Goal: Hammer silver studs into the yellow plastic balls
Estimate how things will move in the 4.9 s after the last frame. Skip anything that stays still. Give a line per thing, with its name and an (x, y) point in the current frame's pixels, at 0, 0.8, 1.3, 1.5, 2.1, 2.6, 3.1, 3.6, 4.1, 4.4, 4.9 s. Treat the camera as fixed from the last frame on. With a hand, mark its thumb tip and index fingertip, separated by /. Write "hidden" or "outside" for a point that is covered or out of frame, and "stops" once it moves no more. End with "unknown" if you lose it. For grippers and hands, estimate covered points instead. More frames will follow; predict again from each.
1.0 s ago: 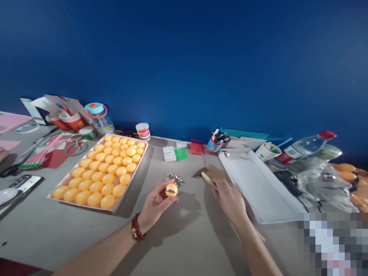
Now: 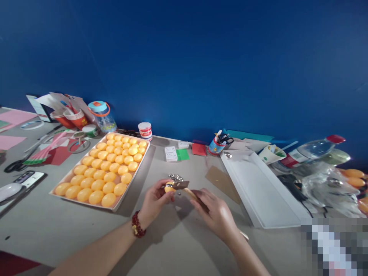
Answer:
yellow plastic ball with a row of silver studs: (170, 188) (170, 187) (170, 187) (170, 188) (170, 188) (169, 189) (171, 192) (180, 203) (182, 209) (182, 208) (183, 206)
hammer with wooden handle: (209, 210) (207, 208) (207, 209) (213, 212) (208, 211) (232, 207) (232, 204) stops
left hand: (175, 192)/(173, 182) (174, 191)/(172, 182) (175, 193)/(173, 183) (175, 192)/(173, 182) (175, 192)/(173, 182) (171, 192)/(172, 182) (172, 195)/(172, 184) (179, 211)/(185, 195) (184, 218)/(189, 201) (184, 218)/(189, 200) (181, 213)/(189, 198)
right hand: (196, 201)/(191, 196) (195, 201)/(192, 195) (195, 201)/(192, 195) (198, 199)/(195, 194) (195, 201)/(190, 195) (212, 185)/(213, 181) (215, 186)/(215, 182) (184, 208)/(183, 193) (186, 205)/(178, 195) (187, 206)/(180, 192) (189, 203)/(181, 191)

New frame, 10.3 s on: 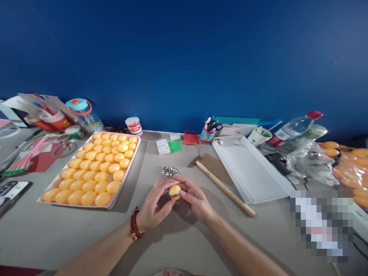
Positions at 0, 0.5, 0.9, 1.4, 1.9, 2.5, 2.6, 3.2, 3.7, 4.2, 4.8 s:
right hand: (181, 192)/(176, 179) (182, 192)/(176, 178) (181, 192)/(176, 181) (180, 195)/(177, 180) (179, 195)/(175, 185) (182, 191)/(177, 188) (182, 191)/(177, 189) (181, 194)/(175, 187) (181, 194)/(174, 188) (181, 193)/(173, 188) (206, 172)/(204, 166)

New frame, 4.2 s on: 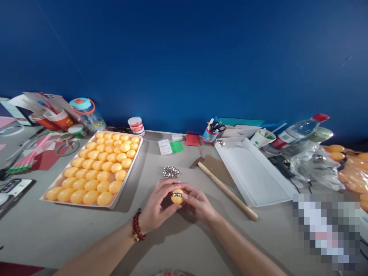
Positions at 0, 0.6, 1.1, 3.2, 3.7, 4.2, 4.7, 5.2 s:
yellow plastic ball with a row of silver studs: (177, 197) (172, 189) (170, 186) hidden (169, 186) (169, 185) (167, 186) (167, 188)
hammer with wooden handle: (224, 189) (224, 189) (227, 193) (209, 195) (208, 195) (226, 193) stops
left hand: (179, 204)/(182, 188) (173, 196)/(174, 181) (171, 193)/(171, 178) unknown
right hand: (183, 195)/(175, 189) (208, 173)/(206, 167) (209, 170)/(207, 167) (192, 188)/(187, 181) (191, 189)/(186, 181) (204, 176)/(200, 169) (205, 177)/(201, 171) (201, 177)/(197, 169)

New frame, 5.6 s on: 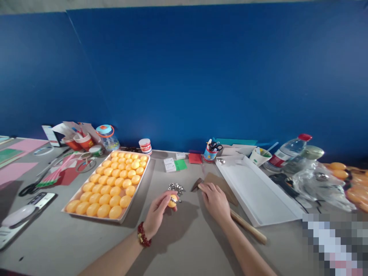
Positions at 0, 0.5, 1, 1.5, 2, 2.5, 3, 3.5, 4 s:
yellow plastic ball with a row of silver studs: (172, 201) (171, 197) (178, 203) (178, 204) (178, 206) (180, 205) stops
left hand: (169, 196)/(175, 194) (167, 193)/(173, 185) (178, 207)/(181, 196) (181, 209)/(182, 197) (182, 211)/(183, 200) (181, 211)/(182, 199) (179, 209)/(179, 194) (178, 207)/(180, 194) (178, 205)/(180, 197)
right hand: (206, 191)/(199, 186) (196, 195)/(195, 183) (183, 210)/(180, 200) stops

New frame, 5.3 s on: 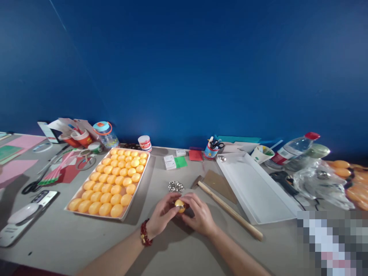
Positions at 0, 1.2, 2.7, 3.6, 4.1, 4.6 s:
yellow plastic ball with a row of silver studs: (180, 206) (181, 203) (183, 208) (176, 204) (174, 200) (179, 202)
small silver stud: hidden hidden hidden (182, 188) (185, 195) (189, 201)
left hand: (179, 207)/(181, 196) (178, 207)/(181, 198) (183, 215)/(187, 201) (179, 210)/(178, 197) (176, 207)/(176, 194) (179, 203)/(180, 195)
right hand: (181, 212)/(180, 201) (184, 207)/(183, 199) (187, 206)/(183, 209) (184, 188)/(184, 189) (185, 194)/(187, 195) (192, 201)/(193, 201)

